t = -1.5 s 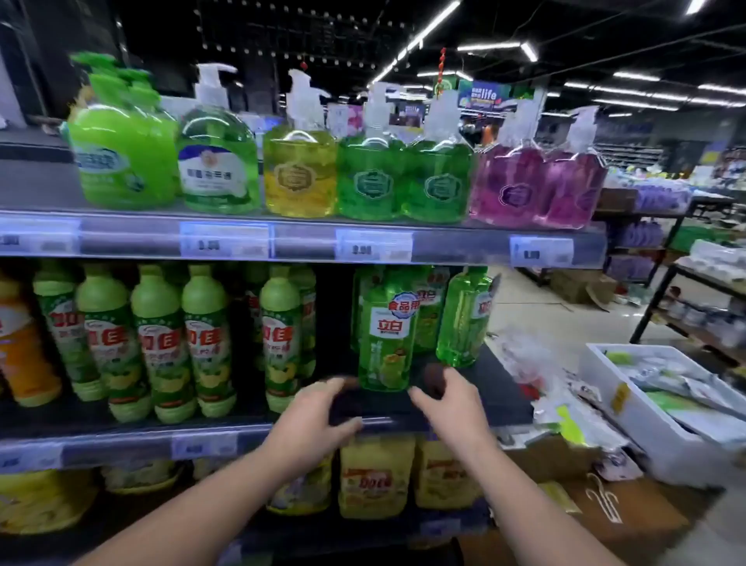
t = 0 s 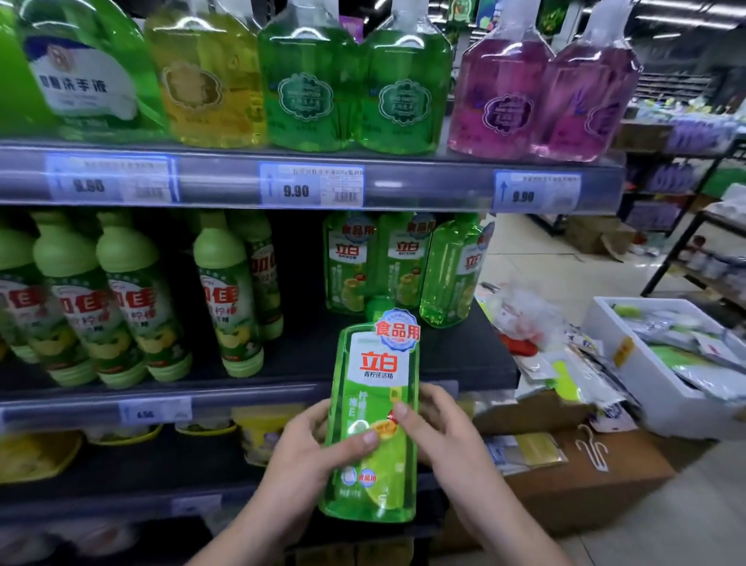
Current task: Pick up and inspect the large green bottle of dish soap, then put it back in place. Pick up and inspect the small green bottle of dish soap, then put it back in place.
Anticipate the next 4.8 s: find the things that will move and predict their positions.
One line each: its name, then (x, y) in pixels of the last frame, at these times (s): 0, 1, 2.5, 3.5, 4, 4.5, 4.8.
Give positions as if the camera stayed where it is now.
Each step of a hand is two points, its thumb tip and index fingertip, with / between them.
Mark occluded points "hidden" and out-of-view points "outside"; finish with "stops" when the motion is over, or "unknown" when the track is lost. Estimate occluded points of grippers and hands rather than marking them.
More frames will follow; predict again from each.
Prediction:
large clear green dish soap bottle: (374, 414) (425, 423) (367, 295) (372, 288) stops
small green dish soap bottle: (227, 298) (227, 298) (227, 298) (245, 292) (223, 376) (234, 361) (228, 355)
left hand: (381, 448)/(370, 412) (428, 442)/(422, 419) (358, 338)/(339, 295) (249, 348)/(229, 313) (240, 406)/(232, 351) (198, 397)/(176, 328) (193, 386)/(168, 310)
right hand: (389, 410)/(393, 392) (449, 379)/(390, 385) (364, 318)/(389, 280) (217, 320)/(250, 289) (143, 414)/(213, 331) (325, 347)/(306, 349) (325, 340)/(298, 344)

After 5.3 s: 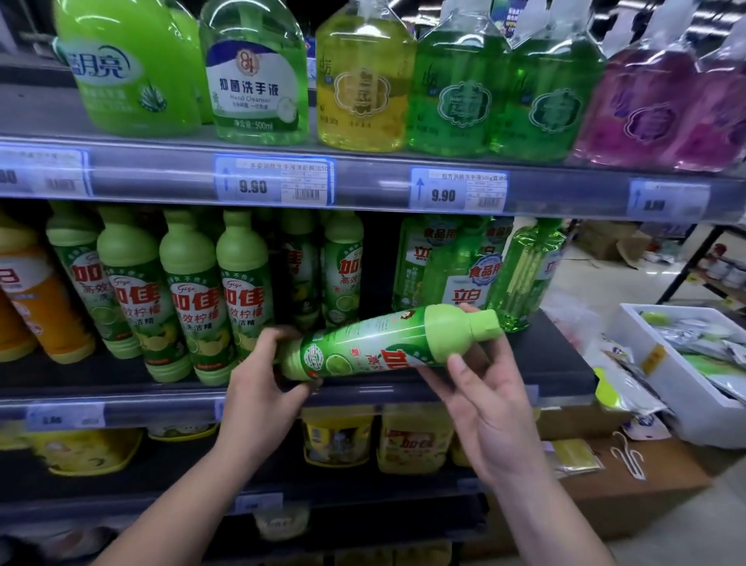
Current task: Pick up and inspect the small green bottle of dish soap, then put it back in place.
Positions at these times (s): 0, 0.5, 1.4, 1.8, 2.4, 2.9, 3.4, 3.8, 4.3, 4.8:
small green dish soap bottle: (390, 342) (351, 298) (336, 285) stops
small green dish soap bottle: (246, 289) (246, 289) (246, 289) (253, 297) (260, 333) (277, 413) (260, 415) (264, 429) (282, 393) (275, 376)
left hand: (320, 385)/(303, 342) (354, 365)/(328, 315) (292, 362)/(275, 335) (247, 379)/(230, 330) (260, 429)/(257, 370) (272, 500)/(282, 439) (270, 486)/(273, 419) (266, 476)/(265, 411) (233, 450)/(181, 368) (260, 457)/(253, 408)
right hand: (449, 353)/(458, 307) (346, 306)/(369, 257) (362, 296)/(371, 290) (237, 328)/(278, 291) (245, 362)/(274, 339) (299, 359)/(317, 335) (233, 450)/(264, 355) (250, 495)/(256, 392) (343, 413)/(342, 358) (280, 371)/(319, 307)

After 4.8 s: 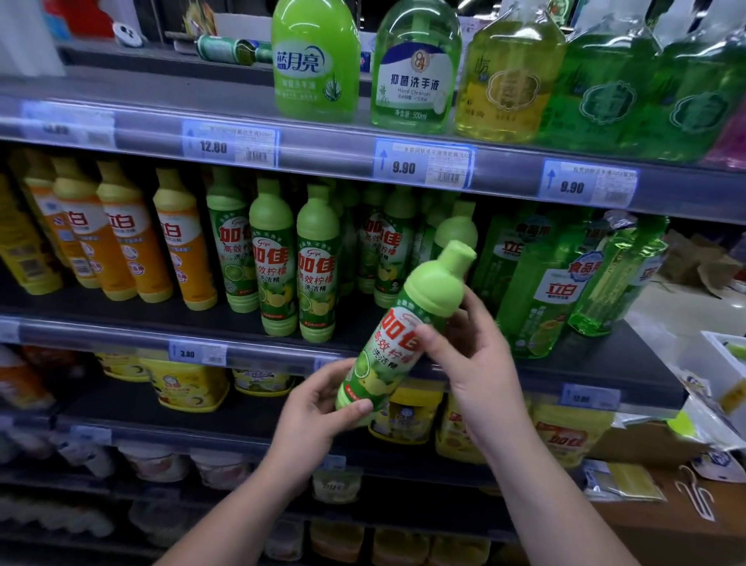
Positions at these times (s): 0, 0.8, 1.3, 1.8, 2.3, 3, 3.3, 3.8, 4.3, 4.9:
small green dish soap bottle: (402, 333) (381, 267) stops
small green dish soap bottle: (317, 265) (317, 265) (317, 265) (321, 260) (320, 259) (317, 367) (303, 437) (215, 482) (251, 437) (217, 386)
left hand: (370, 404)/(365, 362) (375, 319)/(361, 295) (375, 329)/(366, 303) (292, 347)/(293, 307) (303, 324)/(299, 298) (298, 444)/(317, 425) (295, 517)/(316, 473) outside/(292, 506) (229, 487)/(246, 410) (195, 423)/(244, 423)
right hand: (414, 326)/(441, 279) (372, 283)/(399, 250) (374, 298)/(401, 267) (296, 309)/(335, 285) (294, 297)/(323, 285) (336, 332)/(346, 311) (319, 398)/(327, 362) (236, 489)/(242, 405) (219, 457)/(278, 356) (209, 403)/(260, 351)

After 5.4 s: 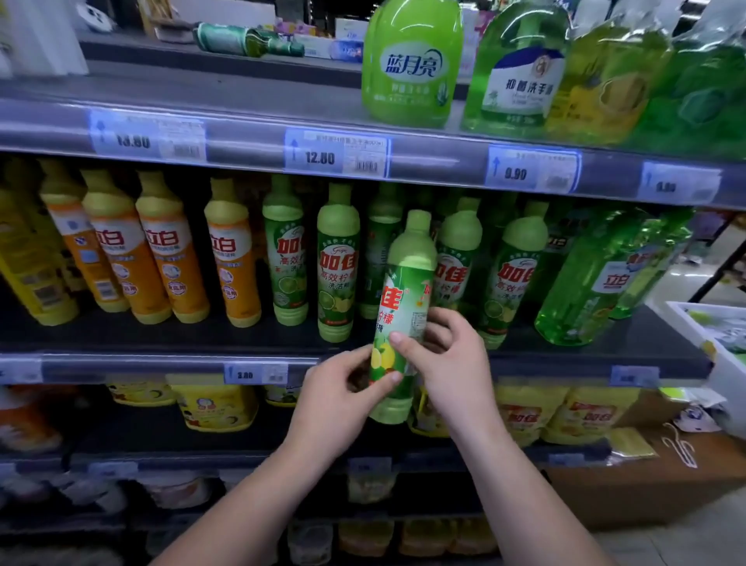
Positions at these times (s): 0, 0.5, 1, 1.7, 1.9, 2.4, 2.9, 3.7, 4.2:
small green dish soap bottle: (403, 317) (390, 267) (393, 264) stops
small green dish soap bottle: (337, 264) (337, 264) (337, 264) (339, 264) (330, 266) (307, 336) (222, 384) (104, 467) (186, 409)
left hand: (401, 372)/(401, 352) (392, 315)/(376, 299) (387, 324)/(376, 295) (345, 316)/(321, 296) (338, 324)/(319, 299) (304, 413)/(299, 384) (231, 478)/(213, 408) (152, 522)/(194, 457) (155, 528)/(158, 447)
right hand: (390, 338)/(413, 312) (390, 309)/(401, 275) (391, 324)/(402, 281) (363, 338)/(352, 315) (356, 312)/(360, 294) (313, 298)/(315, 279) (247, 337)/(264, 323) (34, 496)/(94, 384) (247, 344)/(274, 317)

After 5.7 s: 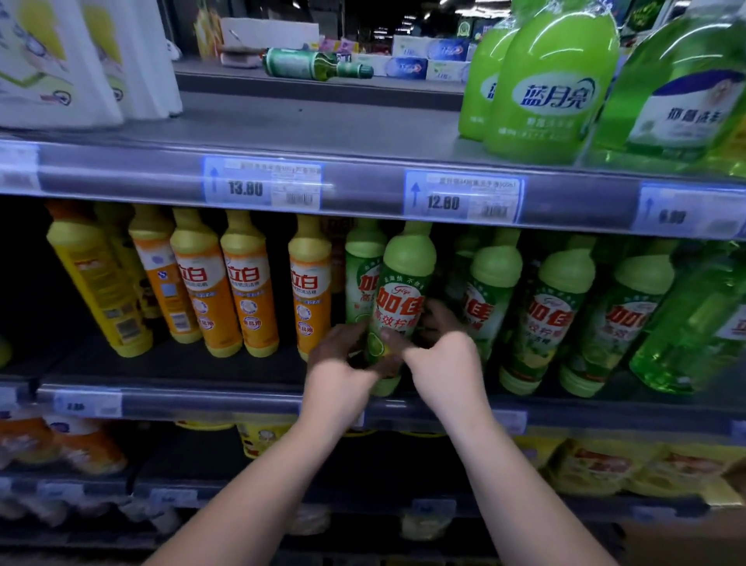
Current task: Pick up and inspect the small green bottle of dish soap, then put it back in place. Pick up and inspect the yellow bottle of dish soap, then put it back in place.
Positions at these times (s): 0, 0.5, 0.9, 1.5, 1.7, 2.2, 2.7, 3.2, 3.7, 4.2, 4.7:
yellow dish soap bottle with orange label: (311, 286) (311, 286) (311, 286) (311, 281) (302, 293) (229, 418) outside outside outside outside outside
left hand: (396, 355)/(379, 324) (403, 355)/(382, 332) (392, 360)/(378, 330) (319, 335)/(307, 307) (311, 349)/(302, 320) (265, 475)/(254, 428) outside/(215, 508) outside outside/(34, 520) outside/(33, 532) outside/(38, 511)
right hand: (384, 335)/(405, 306) (392, 329)/(413, 306) (409, 340)/(431, 326) (313, 333)/(332, 302) (290, 315)/(326, 284) (191, 430)/(226, 357) outside/(111, 482) (96, 494)/(168, 413) (83, 468)/(183, 397) (129, 453)/(187, 419) (55, 483)/(170, 395)

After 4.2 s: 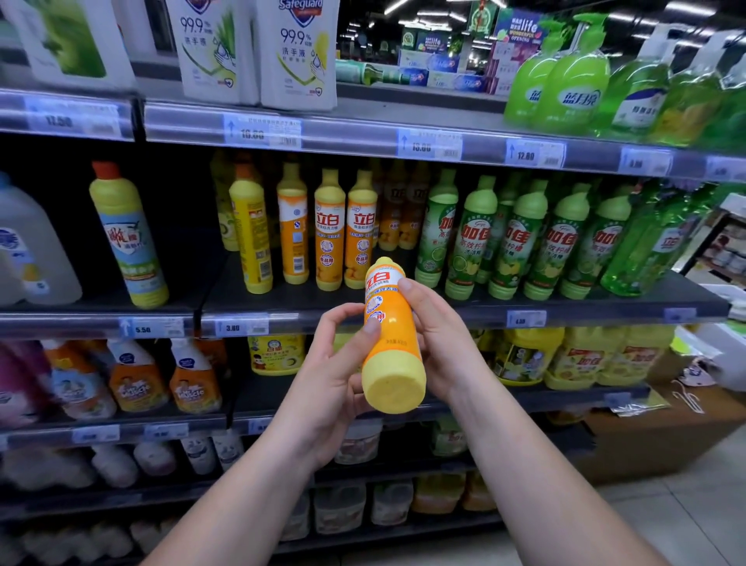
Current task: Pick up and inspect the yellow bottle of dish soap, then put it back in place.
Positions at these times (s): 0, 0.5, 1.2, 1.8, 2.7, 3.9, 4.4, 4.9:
yellow dish soap bottle with orange label: (390, 335) (388, 323) (408, 294) (419, 223) (410, 206) stops
yellow dish soap bottle with orange label: (360, 229) (360, 229) (360, 229) (360, 229) (360, 229) (373, 234) (390, 259) (344, 296)
left hand: (381, 328)/(377, 310) (392, 360)/(369, 306) (415, 363)/(393, 310) (415, 265)/(396, 239) (372, 273)/(358, 251) (365, 282)/(344, 252) (375, 321)/(361, 294) (325, 368)/(317, 328)
right hand: (397, 283)/(390, 286) (396, 279)/(407, 257) (401, 300)/(423, 253) (414, 247)/(422, 224) (400, 243)/(397, 231) (362, 258)/(388, 236) (400, 235)/(401, 224) (350, 273)/(361, 242)

